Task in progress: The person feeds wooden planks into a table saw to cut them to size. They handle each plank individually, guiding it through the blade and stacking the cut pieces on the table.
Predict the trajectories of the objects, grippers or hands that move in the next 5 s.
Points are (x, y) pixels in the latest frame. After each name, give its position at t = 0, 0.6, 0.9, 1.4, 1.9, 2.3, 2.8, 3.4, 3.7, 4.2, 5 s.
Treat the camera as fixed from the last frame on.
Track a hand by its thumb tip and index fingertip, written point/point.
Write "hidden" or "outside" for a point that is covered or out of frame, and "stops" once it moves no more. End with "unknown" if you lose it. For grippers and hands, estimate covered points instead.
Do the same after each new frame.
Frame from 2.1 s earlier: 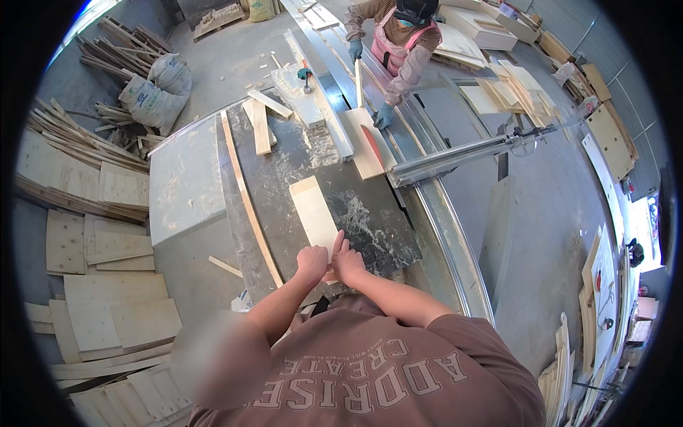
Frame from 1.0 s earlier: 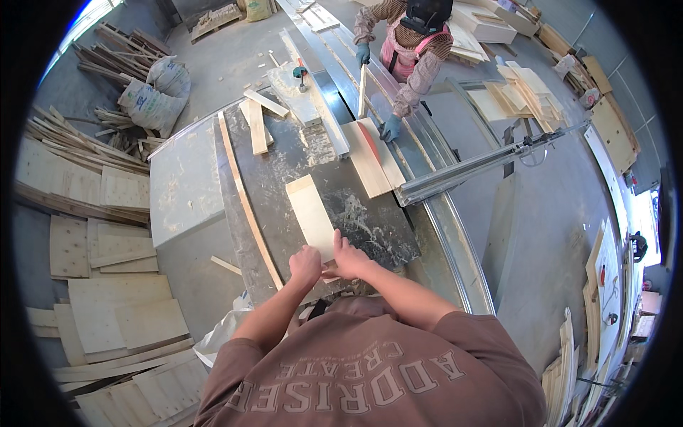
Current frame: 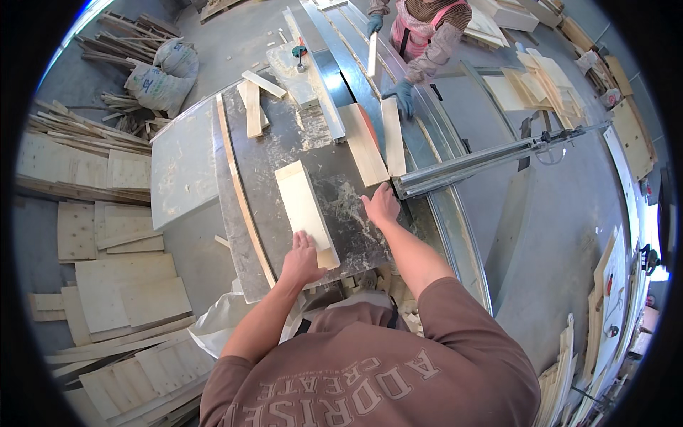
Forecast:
long pale wooden plank: (363, 145) (363, 140) (363, 143) (369, 166) (368, 200) (300, 223) (306, 244) (298, 248) (289, 244) (276, 241) (277, 245)
left hand: (323, 271)/(306, 237) (320, 270)/(306, 237) (321, 270)/(306, 237) (319, 269)/(305, 236) (322, 271)/(309, 238) (301, 247)/(288, 234) (323, 268)/(307, 247) outside outside (279, 282)/(273, 262) (311, 287)/(305, 261)
right hand: (364, 198)/(384, 190) (364, 187)/(392, 177) (365, 190)/(392, 180) (373, 220)/(395, 199) (368, 225)/(398, 212) (314, 257)/(340, 243) (320, 285)/(344, 255) (308, 289)/(333, 255) (297, 288)/(321, 254) (292, 290)/(302, 256) (293, 296)/(298, 291)

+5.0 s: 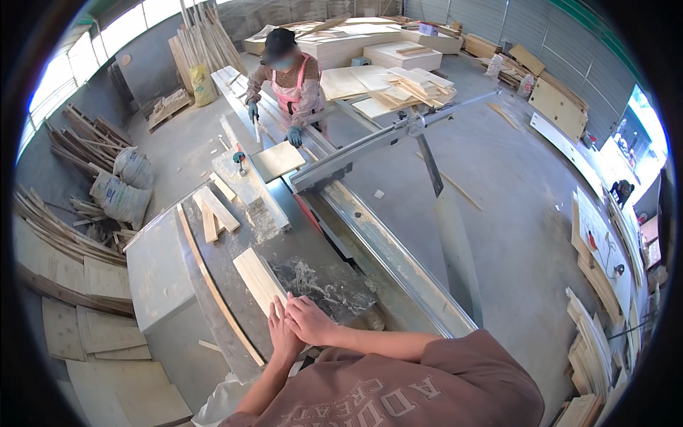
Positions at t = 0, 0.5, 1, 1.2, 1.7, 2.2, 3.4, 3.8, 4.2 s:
left hand: (305, 321)/(292, 297) (310, 332)/(287, 312) stops
right hand: (287, 319)/(290, 314) (309, 332)/(313, 326) (315, 332)/(316, 327) (315, 331)/(317, 328) (321, 323)/(321, 323) (319, 323)/(322, 321) (322, 326)/(325, 320) stops

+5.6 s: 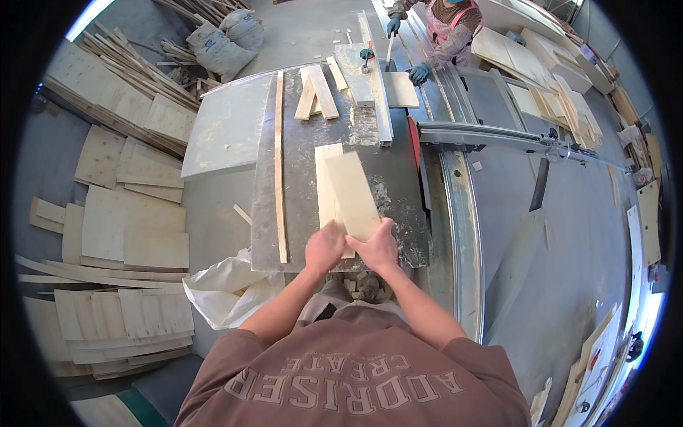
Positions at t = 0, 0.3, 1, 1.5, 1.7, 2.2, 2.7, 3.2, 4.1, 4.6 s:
short pale wooden plank: (353, 195) (335, 209) (335, 208) (340, 201) (340, 201) (340, 201) (340, 201) (340, 201) (340, 201) hidden
short pale wooden plank: (394, 90) (394, 90) (394, 90) (394, 90) (394, 90) (394, 90) (394, 90) (423, 166) (347, 160) (306, 170)
left hand: (341, 242)/(331, 221) (327, 226)/(325, 217) (350, 238)/(328, 215) (354, 239)/(335, 218) (355, 240)/(337, 218) (356, 240)/(338, 213) (358, 242)/(339, 215) (359, 255)/(342, 217) (359, 234)/(342, 215) (349, 224)/(331, 208)
right hand: (350, 238)/(380, 225) (334, 236)/(356, 226) (365, 272)/(373, 258) (378, 279)/(388, 270) (377, 278)/(387, 270) (375, 278)/(384, 270) (378, 276)/(387, 269) (403, 202)/(430, 195) (375, 250)/(403, 240) (344, 245)/(368, 219)

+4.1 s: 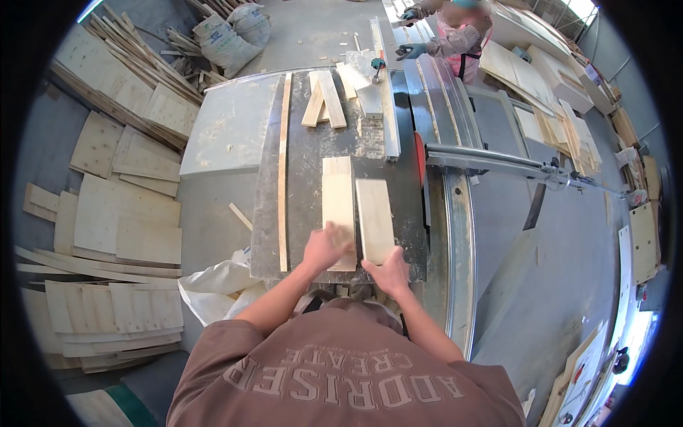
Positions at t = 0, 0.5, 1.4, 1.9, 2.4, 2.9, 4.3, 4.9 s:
short pale wooden plank: (376, 220) (304, 201) (315, 178) (261, 187) (248, 187) (250, 184) (243, 184) (241, 183)
left hand: (348, 245)/(332, 224) (337, 233)/(320, 215) (339, 241)/(319, 224) (346, 237)/(325, 225) stops
right hand: (363, 262)/(391, 254) (332, 255)/(358, 231) (323, 259)/(356, 227) (322, 261)/(361, 226) stops

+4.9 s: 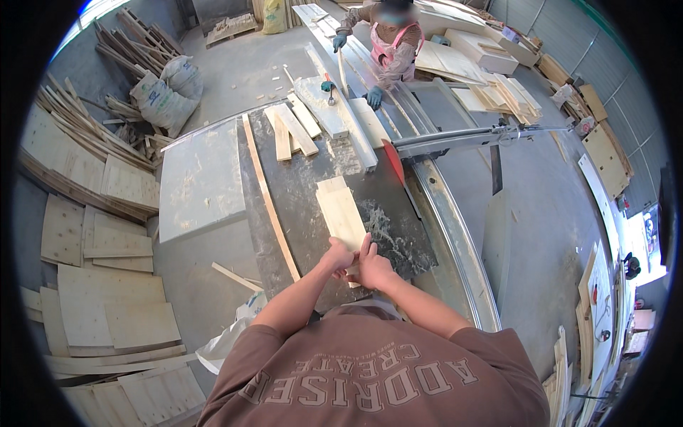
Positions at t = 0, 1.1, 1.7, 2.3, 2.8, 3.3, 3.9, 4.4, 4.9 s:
pale plank with dark knot: (369, 123) (369, 123) (369, 123) (369, 123) (369, 123) (369, 123) (438, 145) (439, 153) (453, 194)
left hand: (359, 251)/(335, 246) (358, 250)/(334, 245) (358, 249)/(332, 243) (354, 249)/(333, 245) (348, 252)/(328, 249) (347, 251)/(332, 252) (345, 252)/(329, 254) (345, 253)/(330, 255) (349, 257)/(329, 251)
right hand: (348, 280)/(372, 235) (347, 280)/(372, 234) (348, 278)/(371, 234) (346, 277)/(369, 233) (366, 253)/(378, 231) (391, 221)/(403, 216) (388, 214)/(403, 205) (390, 216)/(408, 205) (393, 257)/(409, 242)

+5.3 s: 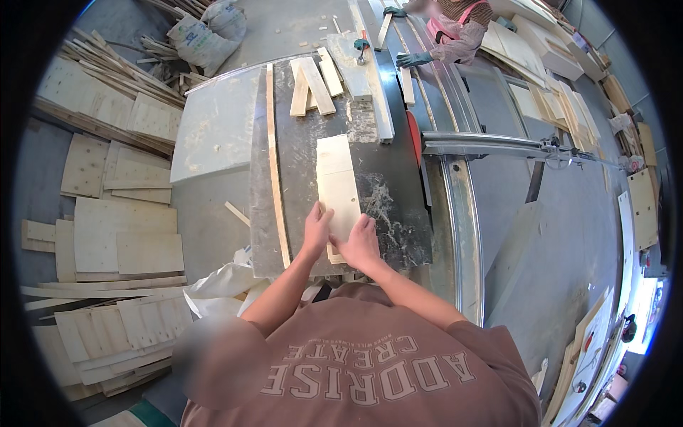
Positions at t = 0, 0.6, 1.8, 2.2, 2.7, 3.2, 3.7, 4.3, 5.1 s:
pale plank with dark knot: (339, 190) (324, 227) (326, 248) (327, 247) (326, 250) (325, 248) (321, 252) (317, 252) (313, 250)
left hand: (331, 212)/(330, 203) (333, 247)/(324, 227) (332, 263)/(317, 237) (332, 263)/(315, 238) (331, 267)/(314, 241) (329, 268)/(313, 242) (327, 268)/(312, 242) (325, 267)/(310, 241) (324, 266)/(307, 239)
right hand: (334, 240)/(362, 220) (325, 267)/(353, 231) (323, 289)/(355, 251) stops

